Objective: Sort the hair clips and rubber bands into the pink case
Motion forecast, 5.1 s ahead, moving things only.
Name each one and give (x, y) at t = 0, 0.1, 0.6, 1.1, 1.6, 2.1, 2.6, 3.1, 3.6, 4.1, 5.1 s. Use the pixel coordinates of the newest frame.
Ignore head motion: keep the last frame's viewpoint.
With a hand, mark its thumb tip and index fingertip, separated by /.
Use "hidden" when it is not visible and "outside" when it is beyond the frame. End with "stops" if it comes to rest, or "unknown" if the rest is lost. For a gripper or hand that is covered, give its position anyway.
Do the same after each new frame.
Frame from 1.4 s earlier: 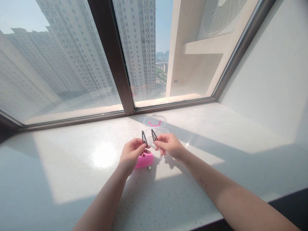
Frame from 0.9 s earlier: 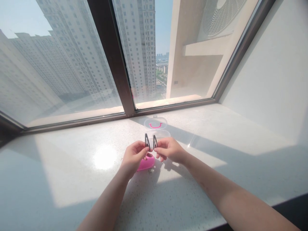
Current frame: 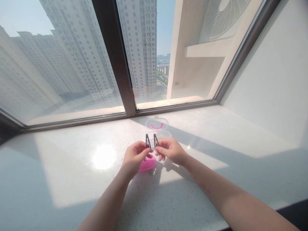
right hand: (154, 149)/(156, 152) (154, 149)/(156, 152) (155, 149)/(156, 152) (155, 148)/(156, 152) (156, 149)/(156, 152) (156, 148)/(156, 152) (156, 149)/(156, 152) (156, 148)/(156, 152) (156, 148)/(157, 152) (156, 148)/(157, 152) (156, 148)/(153, 145)

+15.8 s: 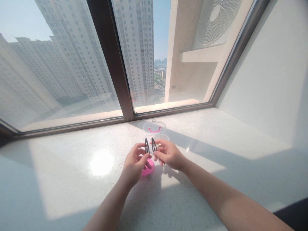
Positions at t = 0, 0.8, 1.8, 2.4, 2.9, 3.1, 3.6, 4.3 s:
black snap hair clip: (147, 146) (147, 146) (150, 148) (154, 149) (154, 151) (153, 150) (154, 153) (155, 153)
black snap hair clip: (154, 146) (154, 146) (153, 148) (155, 149) (155, 151) (154, 150) (155, 153) (155, 152)
left hand: (150, 153)/(147, 148) (150, 153)/(147, 148) (153, 157)/(156, 155) (153, 156)/(158, 155) (153, 160)/(158, 158) (153, 159)/(157, 158) (154, 158)/(156, 159) (156, 160)/(157, 160)
right hand: (154, 153)/(150, 145) (154, 153)/(149, 144) (153, 158)/(149, 145) (153, 159)/(149, 149) (153, 162)/(150, 159) (153, 162)/(151, 159) (155, 148)/(155, 152) (155, 148)/(157, 152)

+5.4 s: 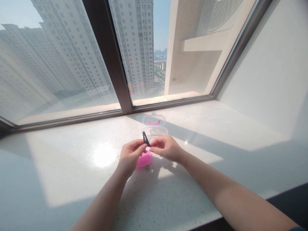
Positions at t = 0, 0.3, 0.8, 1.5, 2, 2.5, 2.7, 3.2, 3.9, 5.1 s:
black snap hair clip: (146, 139) (146, 141) (155, 128) (153, 135) (156, 136) (156, 136) (156, 136) hidden hidden hidden
black snap hair clip: (147, 139) (147, 141) (156, 129) (154, 136) (156, 137) (156, 137) (156, 137) hidden hidden hidden
pink oval tray: (141, 160) (141, 160) (141, 160) (141, 160) (141, 160) (141, 160) (136, 161) (136, 153) (145, 143) (151, 135)
left hand: (148, 145)/(149, 143) (149, 146)/(151, 144) (144, 142)/(145, 140) (139, 140)/(140, 140) (133, 137)/(135, 138) (132, 142)/(131, 145) (133, 143)/(132, 147) (127, 134)/(127, 138) (143, 146)/(140, 134) (145, 142)/(146, 138)
right hand: (150, 150)/(150, 149) (151, 147)/(150, 148) (161, 133)/(162, 135) (160, 136)/(159, 138) (158, 143)/(156, 143) (154, 163)/(150, 163) (153, 163)/(152, 165) (152, 151)/(150, 154) (152, 149)/(150, 131) (158, 137)/(154, 130)

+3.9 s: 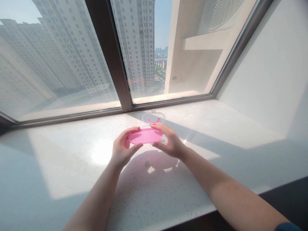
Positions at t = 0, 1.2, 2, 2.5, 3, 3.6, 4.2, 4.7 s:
pink oval tray: (145, 136) (153, 130) (152, 132) stops
clear plastic case with pink handle: (154, 129) (154, 129) (151, 136) stops
left hand: (143, 142)/(140, 131) (145, 139)/(146, 135) (145, 139)/(144, 132) (144, 138)/(145, 136) (144, 138)/(144, 132) (144, 138)/(144, 130) (144, 138)/(142, 130) (144, 138)/(142, 132)
right hand: (152, 145)/(150, 128) (158, 134)/(154, 127) (158, 136)/(153, 127) (157, 137)/(152, 128) (161, 132)/(158, 127) (159, 136)/(158, 127) (159, 136)/(158, 128) (160, 136)/(159, 130)

